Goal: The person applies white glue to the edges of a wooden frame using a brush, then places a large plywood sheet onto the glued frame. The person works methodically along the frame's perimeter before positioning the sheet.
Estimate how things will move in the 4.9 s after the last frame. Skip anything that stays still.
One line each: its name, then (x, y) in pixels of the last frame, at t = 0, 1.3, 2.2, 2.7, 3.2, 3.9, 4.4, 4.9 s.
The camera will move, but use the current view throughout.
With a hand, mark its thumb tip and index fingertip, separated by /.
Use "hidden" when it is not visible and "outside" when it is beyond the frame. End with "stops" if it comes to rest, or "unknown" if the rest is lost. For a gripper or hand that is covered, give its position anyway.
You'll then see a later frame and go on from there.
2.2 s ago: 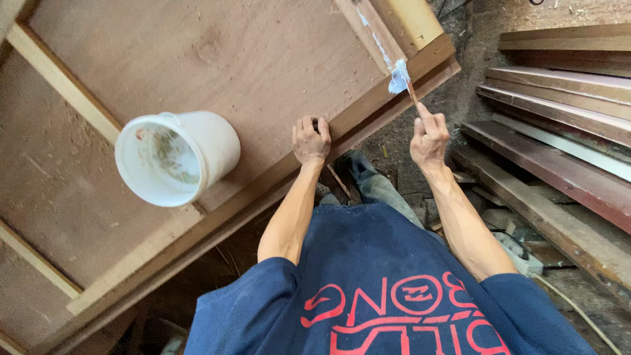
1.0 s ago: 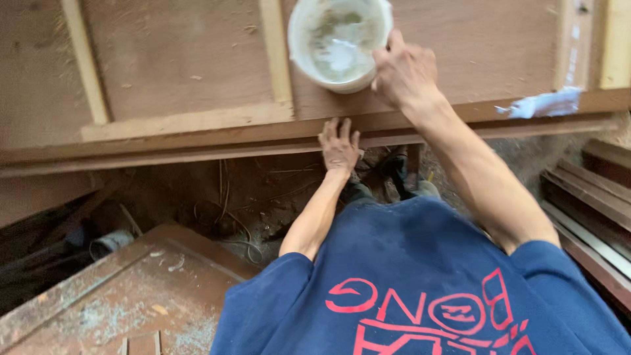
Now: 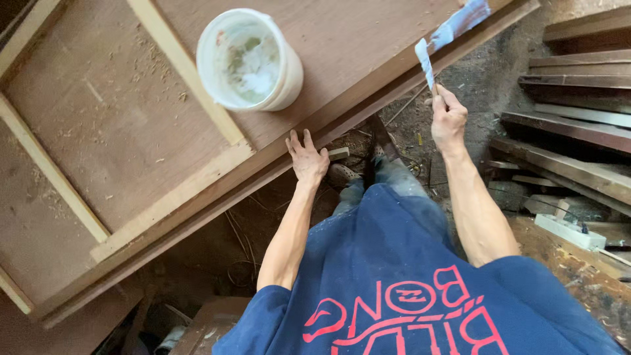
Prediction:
wooden-handled glue brush: (429, 74) (364, 101) (401, 61) (363, 85) (330, 136) (290, 147) (279, 159) (312, 114)
left hand: (323, 150)/(304, 130) (300, 168)/(285, 140) (304, 168)/(280, 150) (306, 165)/(278, 148) (289, 170)/(279, 153) (238, 197)/(231, 182) stops
right hand: (436, 94)/(435, 83) (378, 123)/(376, 111) (425, 70)/(419, 70) (381, 77)/(379, 78) (350, 157)/(345, 144) (309, 171)/(304, 160) (296, 181)/(285, 166) (338, 122)/(334, 115)

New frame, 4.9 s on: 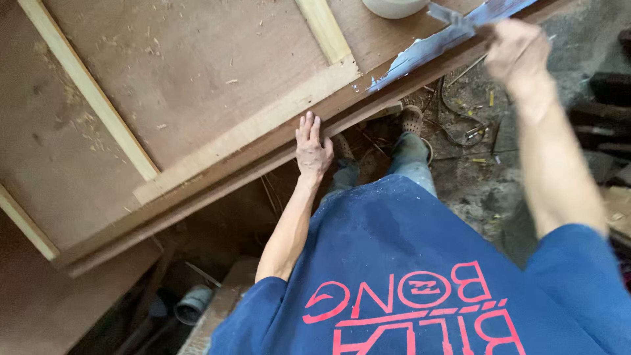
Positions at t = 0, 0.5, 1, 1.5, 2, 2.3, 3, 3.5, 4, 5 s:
wooden-handled glue brush: (458, 21) (390, 57) (385, 44) (373, 74) (364, 96) (374, 99) (388, 81) (329, 97) (279, 124) (318, 115)
left hand: (325, 139)/(317, 117) (331, 133)/(317, 115) (317, 131)/(295, 115) (310, 140)/(295, 114) (284, 136)/(274, 124) (274, 139)/(256, 120) (273, 141)/(255, 122) (273, 140)/(256, 121) (268, 140)/(252, 120) (263, 145)/(247, 127)
right hand: (502, 30)/(492, 22) (422, 73)/(412, 65) (424, 76)/(407, 63) outside (378, 120)/(376, 107) (381, 121)/(383, 106) (388, 110)/(392, 99) (331, 127)/(331, 109) (297, 145)/(289, 129) (332, 133)/(325, 110)

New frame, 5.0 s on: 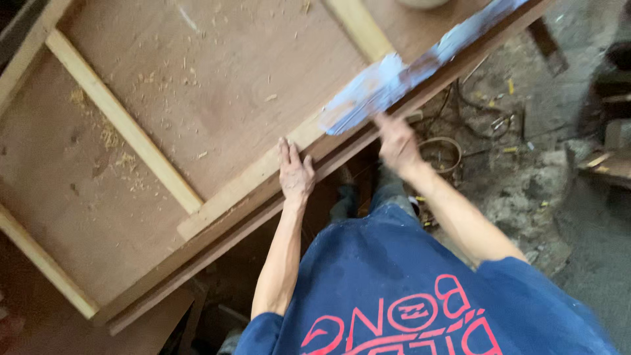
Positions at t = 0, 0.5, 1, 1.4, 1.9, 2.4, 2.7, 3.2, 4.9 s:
wooden-handled glue brush: (372, 110) (407, 63) outside (343, 137) (311, 138) (411, 97) (315, 151) (336, 123) hidden
left hand: (309, 156)/(291, 139) (322, 155)/(304, 143) (320, 159)/(303, 146) (282, 180)/(264, 167) (279, 184)/(262, 169) (277, 185)/(261, 170) (276, 185)/(260, 171) (266, 197)/(249, 184) (308, 161)/(301, 153)

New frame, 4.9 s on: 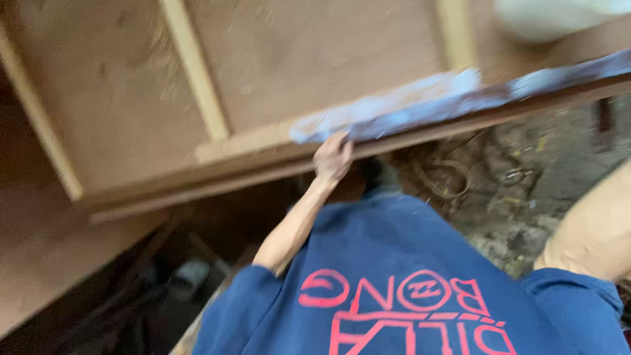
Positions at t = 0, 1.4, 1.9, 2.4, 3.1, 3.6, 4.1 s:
wooden-handled glue brush: hidden (274, 144) (261, 146) (282, 145) (297, 159) (206, 176) (292, 148)
left hand: (349, 140)/(346, 131) (230, 176)/(209, 158) (225, 173)/(209, 158) (210, 178)/(195, 166) (203, 183)/(191, 168) (199, 186)/(188, 168) (200, 189)/(190, 172)

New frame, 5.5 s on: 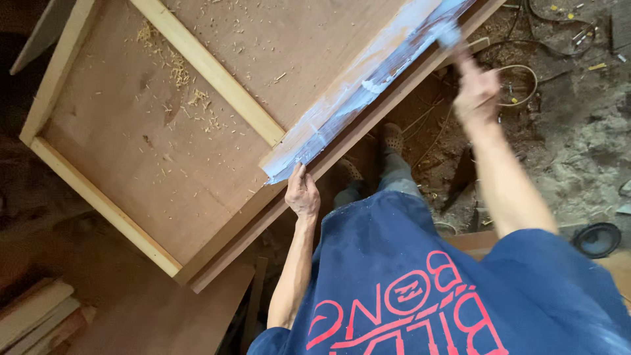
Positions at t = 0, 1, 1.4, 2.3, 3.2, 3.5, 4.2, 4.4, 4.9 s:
wooden-handled glue brush: (455, 44) (417, 55) outside outside (253, 207) (233, 230) (187, 275) (187, 277) (244, 228)
left hand: (306, 174)/(303, 165) (359, 122)/(355, 115) outside (394, 89)/(381, 87) (340, 270)/(336, 269) (314, 281)/(312, 280) (255, 289)/(255, 287) (239, 298)/(240, 295) (225, 290)/(224, 283)
right hand: (467, 74)/(459, 49) (445, 45)/(429, 31) outside outside (273, 205)/(269, 203) (253, 226)/(243, 225) (212, 275)/(195, 271) (210, 278)/(194, 275) (264, 244)/(256, 236)

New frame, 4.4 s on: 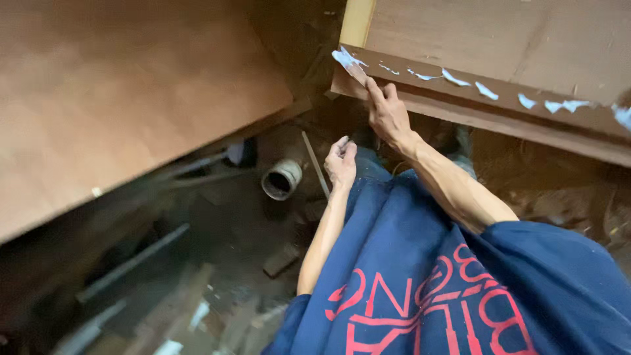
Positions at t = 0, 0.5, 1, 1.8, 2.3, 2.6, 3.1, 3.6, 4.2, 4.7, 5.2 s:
wooden-handled glue brush: (354, 69) (494, 109) (621, 137) (341, 65) (363, 43) outside (378, 7) outside outside hidden hidden
left hand: (352, 145)/(346, 139) (362, 127)/(360, 116) (395, 135)/(394, 123) (340, 134)/(337, 126) (338, 133)/(334, 125) (340, 121)/(336, 116) (385, 119)/(380, 113) (468, 64)/(458, 84) outside outside outside
right hand: (371, 100)/(370, 78) (480, 146)/(501, 134) (582, 160)/(608, 153) (348, 102)/(351, 82) (378, 81)/(369, 54) outside (408, 41)/(393, 25) outside outside unknown

